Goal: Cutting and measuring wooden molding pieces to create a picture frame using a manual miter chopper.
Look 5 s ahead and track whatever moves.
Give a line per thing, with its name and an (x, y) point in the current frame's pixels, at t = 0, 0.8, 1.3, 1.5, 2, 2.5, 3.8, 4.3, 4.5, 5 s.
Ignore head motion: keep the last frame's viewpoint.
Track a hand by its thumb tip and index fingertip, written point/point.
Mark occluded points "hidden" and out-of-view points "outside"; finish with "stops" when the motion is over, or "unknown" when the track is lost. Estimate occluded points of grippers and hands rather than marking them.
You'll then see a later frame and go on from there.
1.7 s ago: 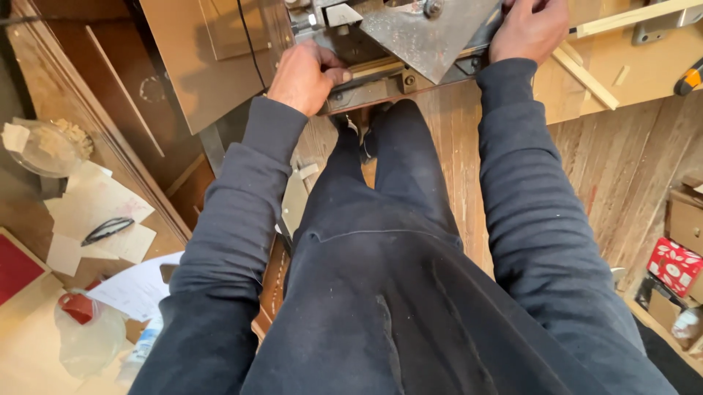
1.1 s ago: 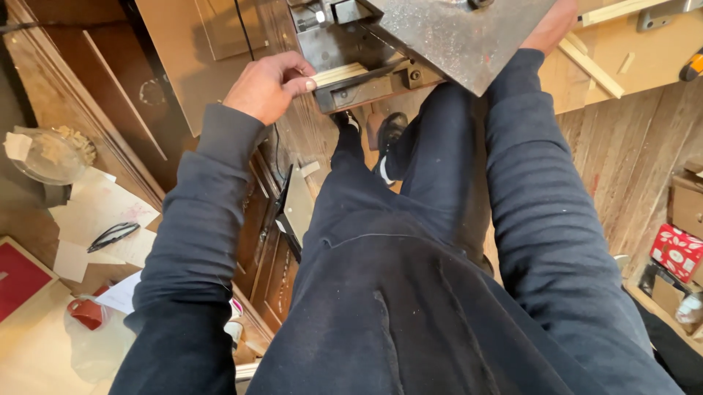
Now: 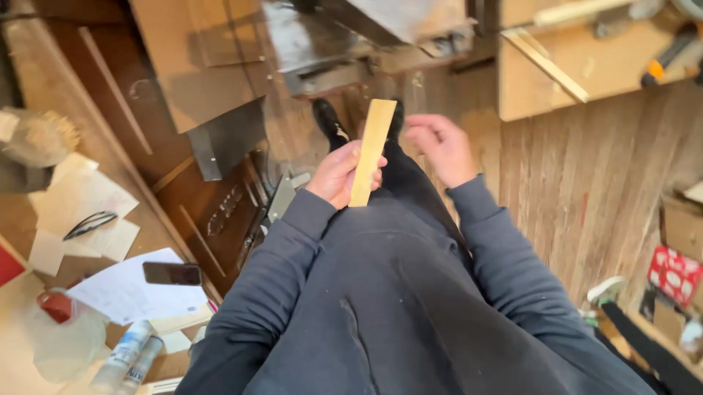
mitered wooden molding strip: (368, 153) (463, 133) (456, 128) (438, 127) (427, 128) (439, 163) (416, 169) stops
mitered wooden molding strip: (378, 153) (552, 143) (555, 133) (538, 141) (546, 145) (583, 35) (565, 31) stops
long pale wooden molding strip: (546, 66) (546, 66) (546, 66) (546, 66) (546, 66) (546, 66) (555, 57) (526, 116) (504, 114) (503, 106)
short wooden molding piece: hidden hidden hidden hidden (422, 101) (447, 139) (422, 147) (419, 144) (420, 145) (413, 150)
left hand: (355, 149)/(372, 145) (464, 130)/(477, 124) (465, 115)/(477, 102) (437, 112)/(448, 99) (420, 113)/(432, 109) (447, 150)/(450, 138) (425, 157)/(428, 150) (422, 153)/(424, 148) (423, 154)/(426, 148) (419, 158)/(422, 153)
right hand: (423, 129)/(417, 122) (468, 173)/(463, 166) (487, 168)/(485, 166) (498, 164)/(490, 162) (513, 170)/(503, 168) (533, 55)/(521, 46) (576, 81)/(586, 73) (537, 138)/(531, 131) (513, 141)/(505, 133) (519, 136)/(506, 126)

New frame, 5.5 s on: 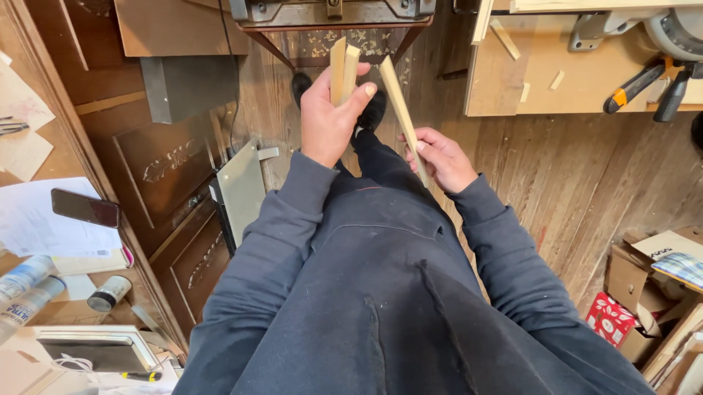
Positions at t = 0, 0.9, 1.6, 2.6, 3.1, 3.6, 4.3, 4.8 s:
mitered wooden molding strip: (337, 75) (350, 143) (346, 113) (336, 166) (313, 126) (317, 128) (314, 121) (315, 120)
long pale wooden molding strip: (403, 121) (380, 132) (410, 73) (333, 153) (311, 115) stops
short wooden molding piece: (350, 72) (348, 123) (316, 107) (376, 158) (405, 182) (397, 185) hidden hidden
left hand: (371, 90)/(364, 72) (346, 134)/(342, 130) (324, 126)/(328, 133) (314, 160)/(312, 163) (285, 97)/(282, 75) (288, 85)/(279, 65) (286, 85)/(281, 74) (288, 84)/(286, 75)
right hand: (420, 144)/(404, 139) (389, 135)/(393, 127) (428, 81)/(438, 84) (354, 167)/(361, 154) (348, 154)/(352, 148) (341, 145)/(346, 143) (339, 167)/(360, 146) (347, 163)/(363, 142)

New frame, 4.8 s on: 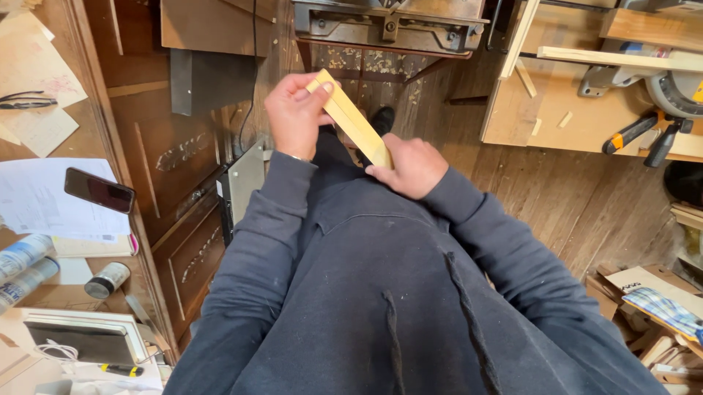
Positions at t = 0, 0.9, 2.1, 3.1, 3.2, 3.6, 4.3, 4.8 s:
mitered wooden molding strip: (346, 122) (374, 128) (328, 4) outside (308, 1) (300, 16) (302, 20) (307, 20)
long pale wooden molding strip: (356, 116) (382, 121) (371, 1) outside (322, 3) (311, 16) (314, 21) (319, 22)
left hand: (326, 84)/(324, 76) (329, 107)/(325, 102) (280, 5)/outside (238, 20)/outside (241, 20)/outside (244, 24)/(234, 8) (249, 21)/(245, 13) (251, 22)/(248, 13)
right hand: (371, 166)/(387, 148) (421, 146)/(433, 136) (323, 39)/outside (331, 30)/outside (329, 34)/outside (321, 49)/(324, 11) (320, 55)/(324, 15) (324, 53)/(332, 17)

